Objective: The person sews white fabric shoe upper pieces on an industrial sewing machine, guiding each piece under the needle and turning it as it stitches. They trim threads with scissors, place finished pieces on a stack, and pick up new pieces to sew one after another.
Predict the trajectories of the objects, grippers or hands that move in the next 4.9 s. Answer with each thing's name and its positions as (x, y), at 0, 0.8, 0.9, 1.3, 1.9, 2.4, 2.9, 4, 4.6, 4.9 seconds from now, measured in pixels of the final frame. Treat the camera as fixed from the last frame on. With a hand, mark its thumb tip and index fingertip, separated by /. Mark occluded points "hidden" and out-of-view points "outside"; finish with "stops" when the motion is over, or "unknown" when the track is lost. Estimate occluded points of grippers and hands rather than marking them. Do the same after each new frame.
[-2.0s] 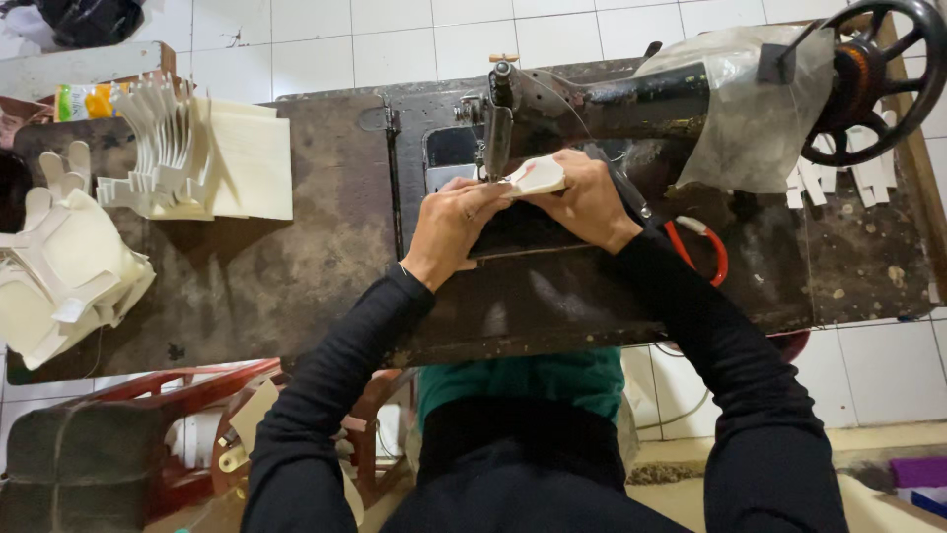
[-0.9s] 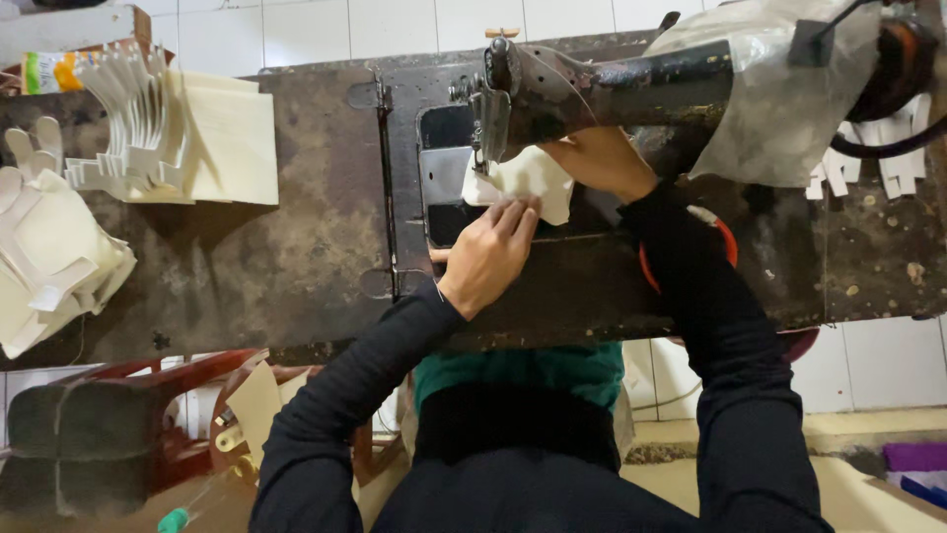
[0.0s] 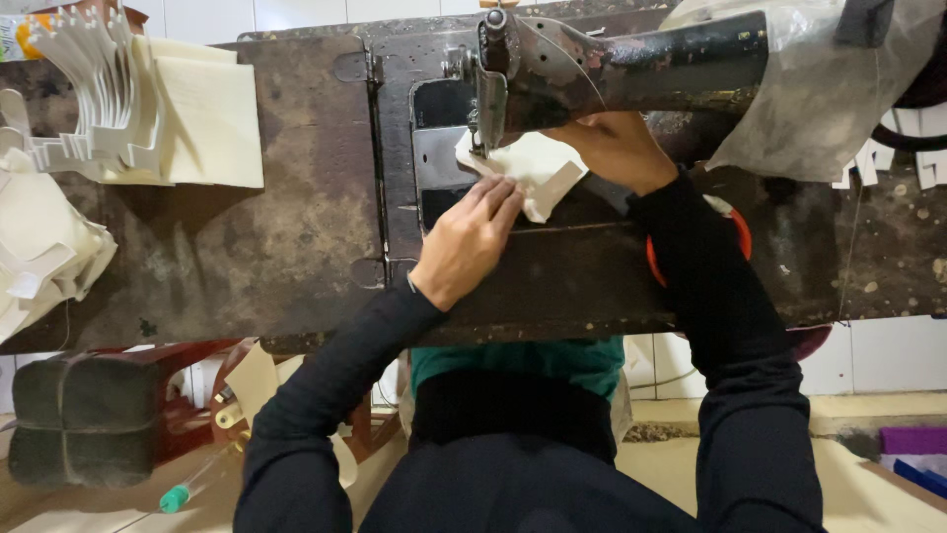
white fabric shoe upper piece: (525, 169) (514, 169) (514, 166) (516, 163) (519, 154) (533, 151) (532, 154) (442, 110) (430, 155) (427, 154)
left hand: (509, 216)/(516, 187) (477, 214)/(485, 193) (493, 228)/(491, 202) (488, 224)/(502, 195) (479, 197)/(497, 173) (466, 181)/(479, 168) (470, 171)/(464, 133) (471, 185)/(453, 155) (487, 188)/(483, 170) (482, 178)/(484, 156)
right hand: (554, 133)/(550, 136) (544, 208)/(540, 200) (545, 214)/(543, 204) (545, 214)/(536, 197) (548, 208)/(531, 185) (530, 221)/(515, 200) (503, 227)/(492, 205) (537, 116)/(533, 132) (526, 135)/(542, 144) (495, 182)/(493, 159)

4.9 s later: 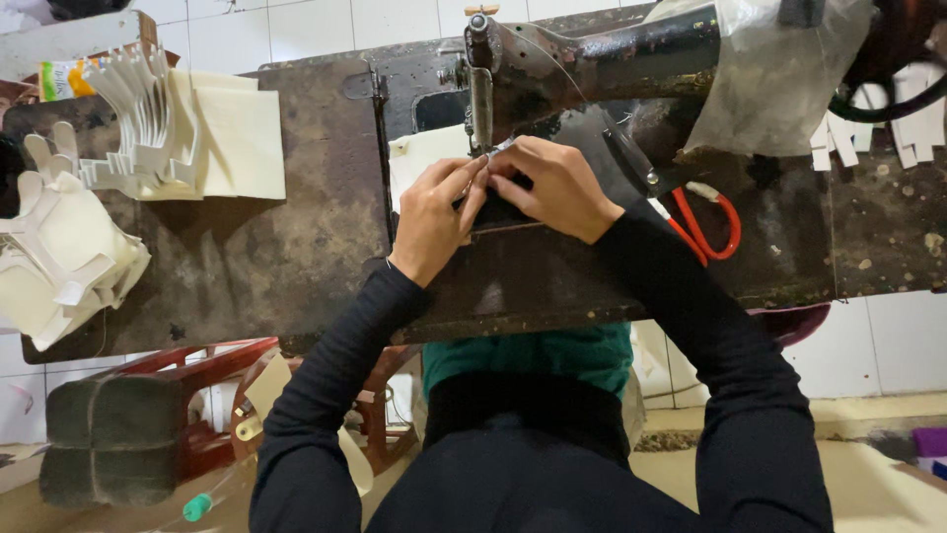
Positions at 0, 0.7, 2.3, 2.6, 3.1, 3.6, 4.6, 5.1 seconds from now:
white fabric shoe upper piece: (431, 161) (432, 163) (436, 111) (434, 100) (428, 134) (429, 175) stops
left hand: (483, 181)/(484, 161) (492, 204)/(494, 185) (419, 120)/(409, 99) (414, 113)/(392, 86) (413, 153)/(354, 105) (566, 229)/(573, 210) (686, 206)/(694, 194) (686, 212)/(696, 198)
right hand: (495, 185)/(492, 163) (518, 186)/(528, 173) unknown

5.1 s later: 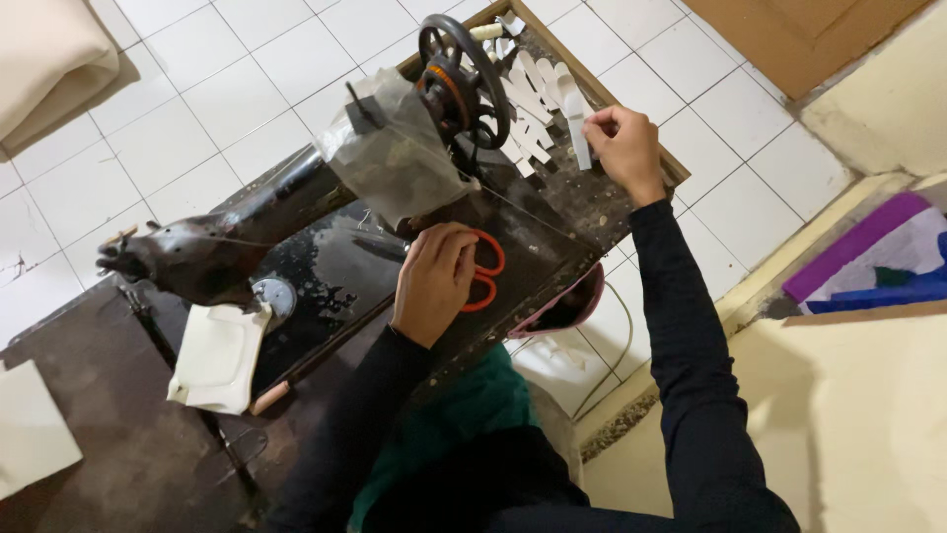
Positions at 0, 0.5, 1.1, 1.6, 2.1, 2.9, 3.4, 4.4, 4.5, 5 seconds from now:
white fabric shoe upper piece: (218, 357) (218, 357) (218, 357) (218, 357) (218, 357) (224, 349) (231, 347) (225, 352) (223, 353) (225, 330)
small white fabric tab: hidden (577, 102) (440, 272) (349, 327) (405, 241) (319, 302) (285, 310) (258, 311) (255, 311) (256, 299)
white round-ended fabric strip: hidden (573, 94) (431, 297) (339, 344) (332, 424) (156, 446) stops
black sewing machine handwheel: (465, 83) (465, 83) (465, 83) (465, 83) (465, 83) (465, 83) (465, 83) (495, 67) (460, 90) (460, 90)
left hand: (471, 252)/(469, 238) (463, 266)/(460, 257) (429, 288)/(423, 269) (358, 341)/(355, 336) (315, 401)/(313, 404) (310, 342)/(298, 322) (313, 343)/(304, 333) (309, 339)/(296, 303) (306, 337)/(296, 306) (253, 350)/(238, 338)
right hand: (585, 122)/(589, 122) (581, 121)/(592, 126) (457, 292)/(461, 271) (375, 339)/(363, 327) (415, 233)/(420, 231) (327, 290)/(330, 286) (321, 294)/(337, 287) (545, 59)/(543, 49) (527, 96)/(539, 80) (281, 220)/(253, 198)

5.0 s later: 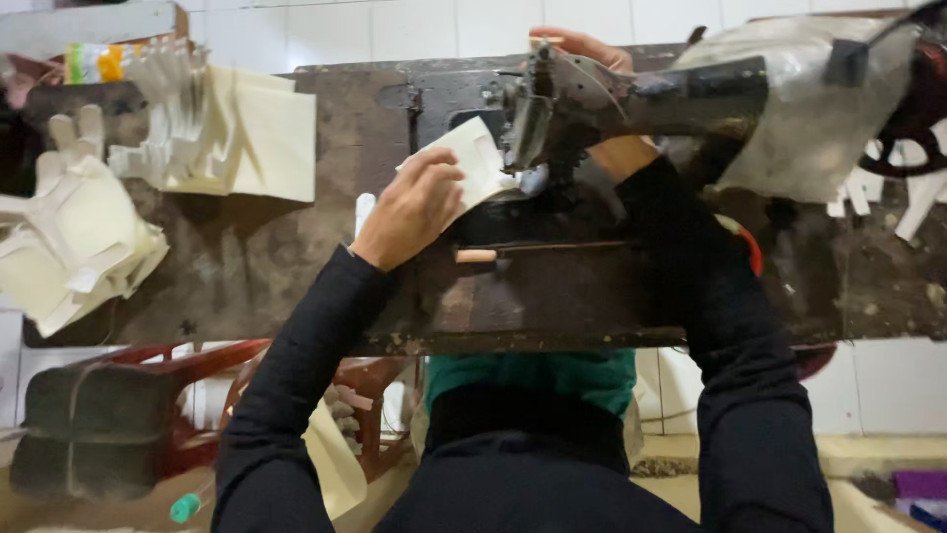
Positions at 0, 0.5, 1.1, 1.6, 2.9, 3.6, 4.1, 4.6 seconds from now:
white fabric shoe upper piece: (462, 166) (455, 158) (471, 206) (523, 233) (497, 125) (458, 177) (502, 212) (524, 223)
small white fabric tab: (487, 154) (479, 156) (469, 158) hidden hidden (477, 167) (481, 190) hidden
black sewing machine handwheel: (910, 92) (910, 92) (910, 92) (910, 92) (910, 92) (910, 92) (903, 100) (930, 86)
left hand: (455, 194)/(452, 177) (485, 201)/(494, 181) (498, 217)/(494, 191) (501, 210)/(495, 188) (494, 188)/(479, 161) (507, 232)/(490, 192) (559, 242)/(529, 191) (492, 188)/(467, 185)
right hand: (558, 99)/(546, 61) (567, 145)/(564, 108) (559, 160)/(560, 124) (557, 144)/(556, 106) (549, 151)/(546, 129) (548, 144)/(545, 137) outside/(930, 127) (618, 172)/(621, 161)

